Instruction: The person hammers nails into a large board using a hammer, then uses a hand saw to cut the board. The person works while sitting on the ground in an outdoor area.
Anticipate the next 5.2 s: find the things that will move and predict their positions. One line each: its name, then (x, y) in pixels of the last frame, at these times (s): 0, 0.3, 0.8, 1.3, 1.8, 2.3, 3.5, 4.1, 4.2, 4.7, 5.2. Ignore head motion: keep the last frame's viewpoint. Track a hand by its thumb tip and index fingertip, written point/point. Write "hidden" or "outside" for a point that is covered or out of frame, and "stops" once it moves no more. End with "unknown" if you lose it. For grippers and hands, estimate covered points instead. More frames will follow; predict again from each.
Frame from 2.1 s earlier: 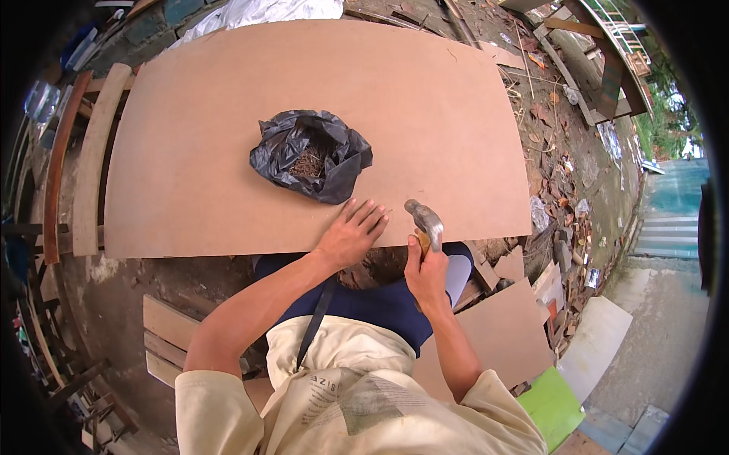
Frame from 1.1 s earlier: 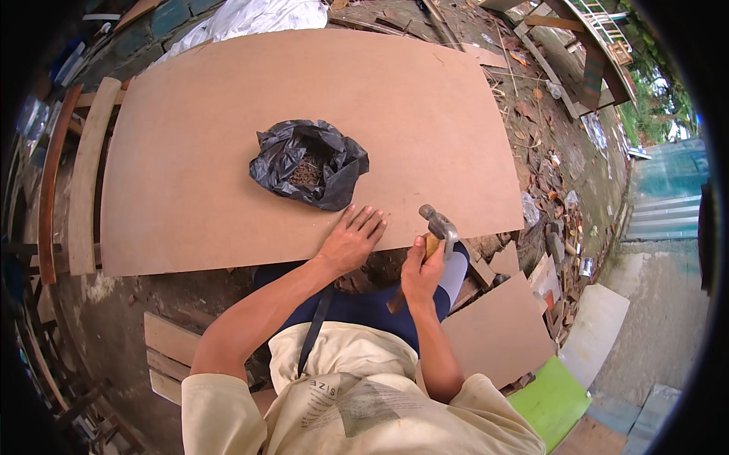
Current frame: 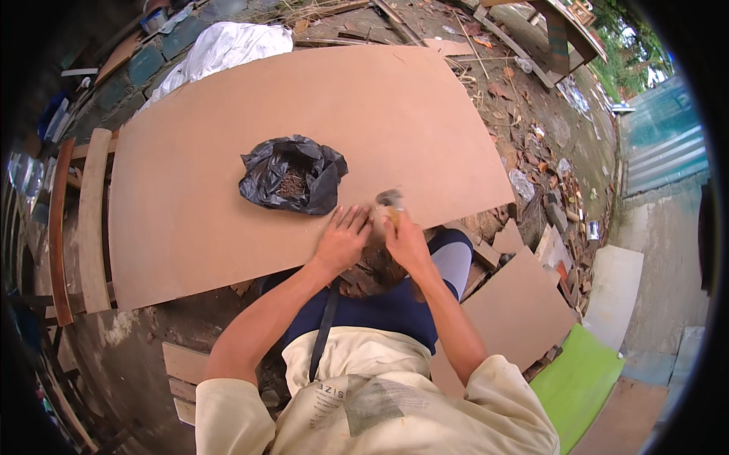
claw hammer with wooden handle: (396, 222) (412, 234) (388, 246) (386, 240) (392, 242) (405, 235) (391, 228) (391, 228) (391, 228) (387, 230) (384, 230)
left hand: (359, 238)/(368, 220) (353, 241)/(367, 216) (354, 247)/(366, 210) (358, 246)/(366, 208) (361, 250)/(372, 208) (289, 164)/(291, 154) (286, 184)/(291, 173) (298, 176)/(298, 169) (300, 175)/(297, 166) (294, 173)/(290, 163) (287, 164)/(285, 162)
right hand: (387, 217)/(397, 220) (400, 216)/(402, 231) (388, 222)/(386, 231) (396, 216)/(390, 222) (400, 217)/(392, 220) (393, 205)/(390, 219) (382, 198)/(379, 209) (381, 199)/(379, 209) (381, 199)/(378, 208) (374, 203)/(370, 212) (370, 205)/(364, 213)

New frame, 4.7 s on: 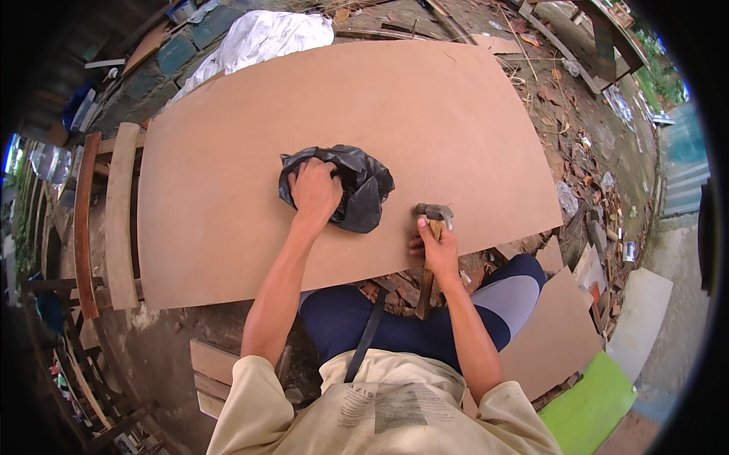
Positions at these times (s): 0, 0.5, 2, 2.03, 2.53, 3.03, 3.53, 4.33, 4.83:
claw hammer with wooden handle: (431, 248) (428, 248) (485, 249) (485, 249) (486, 245) (486, 251) (492, 257) stops
small metal nail: hidden (325, 173) (467, 208) (467, 208) (471, 207) (475, 209) (478, 210) (477, 211) (482, 209)
left hand: (336, 180)/(331, 169) (328, 173)/(326, 169) (465, 208)/(464, 205) (465, 208)/(464, 205) (467, 208)/(469, 203) (474, 210)/(475, 206) stops
right hand: (420, 218)/(415, 226) (416, 221)/(408, 227) (489, 233)/(486, 225) (489, 233)/(486, 225) (490, 227)/(486, 221) (493, 231)/(489, 227) (502, 236)/(495, 235) stops

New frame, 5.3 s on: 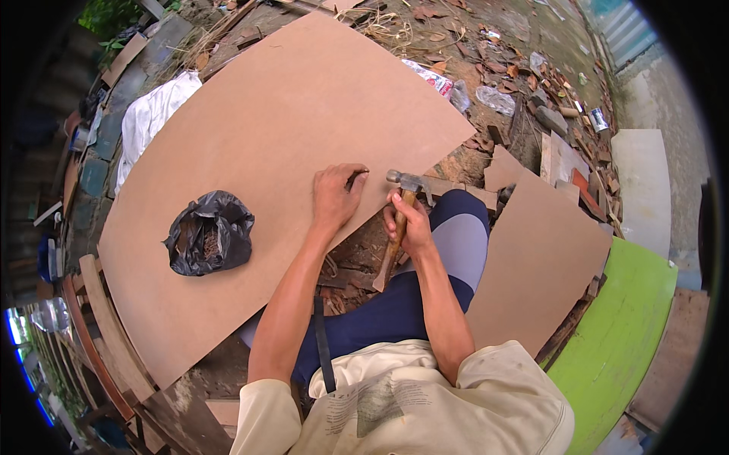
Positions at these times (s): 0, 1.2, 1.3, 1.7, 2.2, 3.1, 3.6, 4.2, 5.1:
claw hammer with wooden handle: (400, 220) (400, 226) (411, 230) (404, 217) (407, 215) (421, 225) (394, 183) (393, 189) (389, 194)
small metal nail: (367, 172) (362, 172) (360, 172) (352, 176) (361, 176) (357, 177) (351, 179) stops
right hand: (397, 193)/(389, 199) (404, 195)/(394, 201) (415, 201)/(405, 205) (404, 187)/(393, 189) (412, 184)/(400, 188) (404, 191)/(404, 200) (380, 175)/(389, 169) (379, 176)/(387, 167) (379, 183)/(389, 173)

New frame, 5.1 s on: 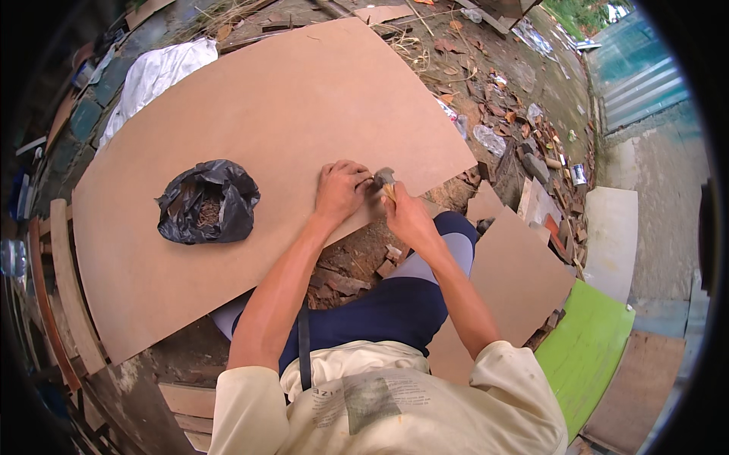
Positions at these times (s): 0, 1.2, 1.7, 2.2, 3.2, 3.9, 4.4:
claw hammer with wooden handle: (394, 201) (413, 194) (405, 183) (408, 184) (418, 179) (406, 181) (400, 197)
left hand: (367, 183)/(368, 177) (349, 176)/(340, 158) (349, 182)/(333, 156) stops
right hand: (389, 189)/(398, 182) (404, 196)/(408, 177) (397, 186)/(407, 165) (397, 189)/(407, 167) (403, 181)/(416, 163) (393, 184)/(406, 169) (391, 196)/(402, 193)

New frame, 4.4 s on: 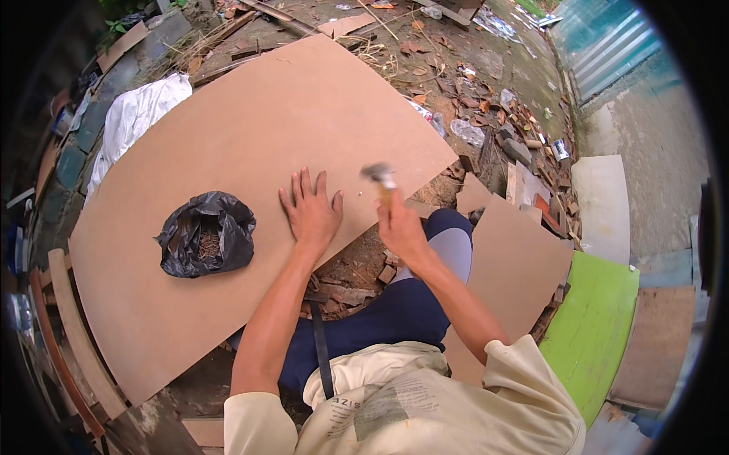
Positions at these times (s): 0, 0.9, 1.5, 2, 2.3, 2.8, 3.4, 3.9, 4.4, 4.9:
claw hammer with wooden handle: (387, 202) (384, 198) (401, 214) (387, 219) (384, 217) (385, 229) (351, 236) (336, 235) (331, 238) (331, 240)
left hand: (336, 195)/(318, 172) (334, 197)/(318, 174) (347, 242)/(347, 214) (344, 231)/(344, 207) (344, 231)/(344, 206) (310, 279)/(299, 251) (298, 270)/(294, 252) (201, 245)/(202, 237) (203, 242)/(203, 239) (198, 234)/(197, 233)
right hand: (378, 203)/(389, 198) (372, 203)/(385, 204) (383, 200)/(392, 209) (370, 211)/(377, 210) (366, 211)/(372, 209) (370, 219)/(380, 218) (332, 239)/(335, 224) (329, 244)/(325, 215) (327, 245)/(323, 216) (325, 247)/(322, 222)

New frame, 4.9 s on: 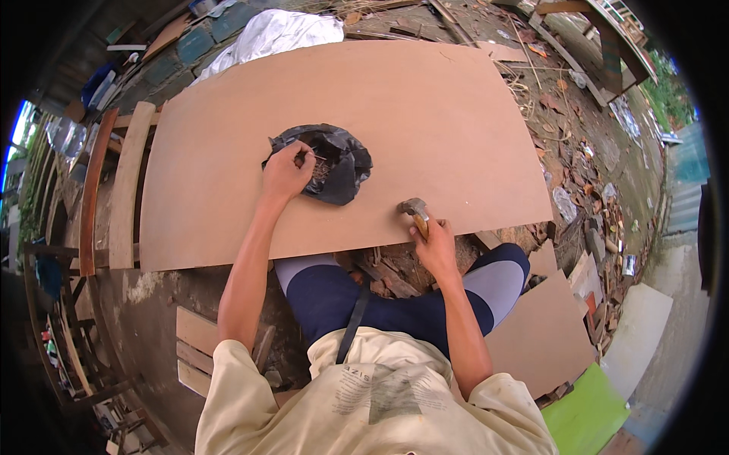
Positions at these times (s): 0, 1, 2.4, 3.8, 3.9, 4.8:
claw hammer with wooden handle: (421, 227) (543, 253) (568, 249) (572, 239) (573, 239) (570, 255)
small metal nail: (316, 156) (452, 190) (504, 181) (523, 190) (524, 192) (523, 186)
left hand: (312, 156)/(311, 155) (456, 192)/(453, 191) (502, 181)/(501, 176) (520, 190)/(522, 186) (521, 194)/(523, 189) (522, 184)/(521, 181)
right hand: (413, 231)/(422, 208) (498, 230)/(499, 231) (527, 223)/(525, 223) (536, 214)/(533, 213) (535, 215)/(533, 214) (549, 240)/(543, 239)

